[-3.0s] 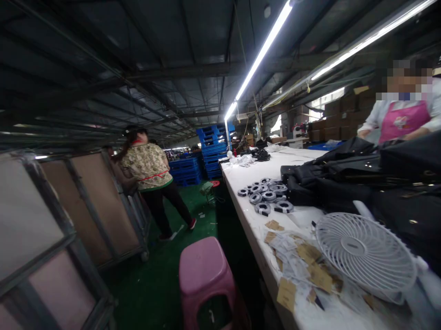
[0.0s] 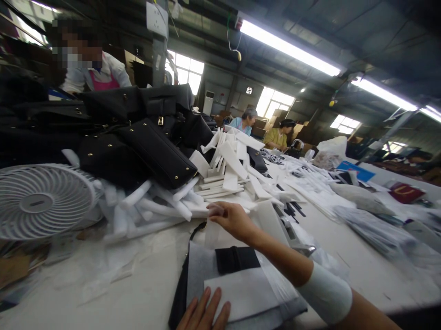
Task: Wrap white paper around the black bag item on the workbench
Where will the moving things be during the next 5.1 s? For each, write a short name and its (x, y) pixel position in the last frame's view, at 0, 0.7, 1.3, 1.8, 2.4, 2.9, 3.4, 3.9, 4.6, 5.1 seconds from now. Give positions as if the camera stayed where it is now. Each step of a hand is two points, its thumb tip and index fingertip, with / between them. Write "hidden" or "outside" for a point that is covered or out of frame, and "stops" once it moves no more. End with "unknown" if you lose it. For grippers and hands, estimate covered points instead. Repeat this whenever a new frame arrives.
translucent white wrapping strip: (212, 233) (212, 274) (212, 288) (215, 287) (209, 230) (215, 279) (221, 317) (219, 301) (217, 290) (221, 299)
right hand: (211, 219)/(206, 210) (217, 329)/(202, 318) outside outside (209, 212)/(205, 214) (225, 309)/(210, 307) outside outside outside outside

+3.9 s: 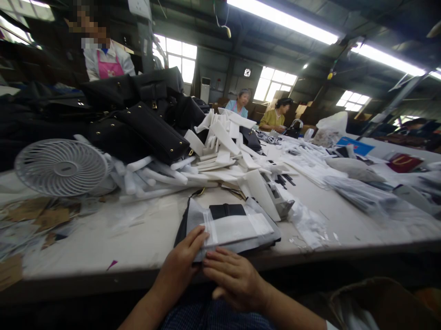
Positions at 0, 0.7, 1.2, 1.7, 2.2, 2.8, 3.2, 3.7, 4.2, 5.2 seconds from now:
translucent white wrapping strip: (210, 234) (208, 225) (207, 223) (206, 247) (208, 251) (208, 230) (207, 226) (206, 224) (206, 224) (226, 302)
left hand: (189, 259)/(208, 235) (192, 259)/(207, 232) (191, 259)/(205, 223) (190, 258)/(207, 229) (191, 258)/(208, 232) (194, 259)/(209, 231) (198, 253)/(209, 236) (198, 256)/(209, 243) (199, 255)/(210, 242) (202, 256)/(211, 242)
right hand: (214, 290)/(205, 271) (216, 245)/(206, 245) (215, 234)/(205, 235) (217, 269)/(206, 269) (218, 262)/(209, 258) (207, 256)/(201, 250) (208, 251)/(204, 248) (208, 251)/(203, 248) (244, 284)/(246, 262) (234, 292)/(226, 285)

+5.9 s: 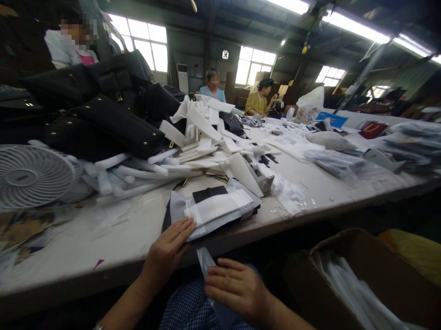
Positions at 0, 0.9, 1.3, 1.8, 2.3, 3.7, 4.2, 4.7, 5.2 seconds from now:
black bag wrapped in white paper: (212, 208) (212, 208) (213, 208) (217, 192) (217, 198) (208, 207) stops
translucent white wrapping strip: (209, 270) (213, 265) (215, 261) (214, 251) (201, 276) (195, 254) (191, 249) (189, 257) (192, 262)
left hand: (186, 238)/(196, 224) (186, 244)/(197, 226) (180, 240)/(199, 225) (182, 210)/(193, 196) (181, 221)/(194, 205) (181, 235)/(191, 222) (178, 236)/(190, 221) (182, 237)/(191, 222) (179, 239)/(188, 220)
right hand: (216, 295)/(208, 292) (225, 275)/(219, 271) (227, 265)/(217, 261) (231, 277)/(224, 269) (207, 311)/(204, 297) (199, 235)/(192, 233) (198, 239)/(190, 240) (194, 255)/(194, 245) (192, 233)/(188, 230)

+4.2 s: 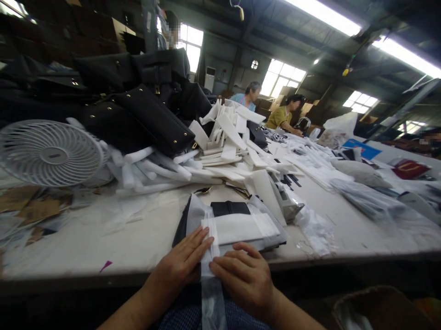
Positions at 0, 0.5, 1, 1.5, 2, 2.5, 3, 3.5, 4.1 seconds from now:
translucent white wrapping strip: (212, 280) (209, 290) (209, 294) (211, 297) (211, 266) (208, 231) (206, 220) (208, 230) (217, 309)
left hand: (196, 256)/(212, 241) (199, 258)/(212, 242) (194, 258)/(209, 240) (201, 253)/(208, 246) (202, 261)/(211, 246) (205, 253)/(209, 240) (202, 252)/(204, 250) (208, 256)/(211, 236) (206, 256)/(211, 239)
right hand: (222, 270)/(213, 269) (217, 291)/(216, 276) (214, 259)/(208, 252) (213, 257)/(207, 250) (216, 264)/(212, 260) (215, 256)/(216, 257) (199, 204)/(195, 204) (232, 281)/(218, 276) (222, 300)/(214, 301)

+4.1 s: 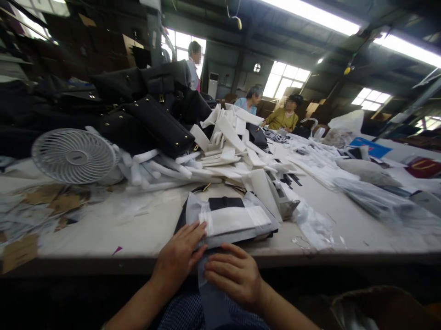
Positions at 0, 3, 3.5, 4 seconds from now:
translucent white wrapping strip: (209, 284) (205, 211) stops
right hand: (214, 278)/(208, 278) (302, 207)/(296, 211) (317, 225)/(310, 222) (247, 225)/(242, 226)

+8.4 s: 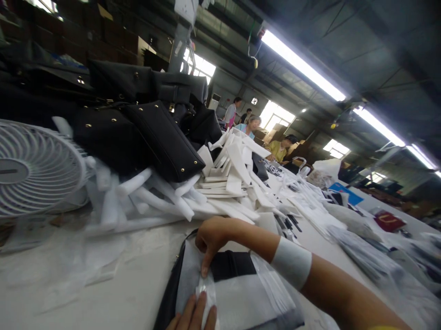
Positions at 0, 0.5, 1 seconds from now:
translucent white wrapping strip: (206, 290) (206, 289) (212, 298)
right hand: (203, 276)/(210, 254) (202, 280)/(199, 262) (281, 306)/(278, 276)

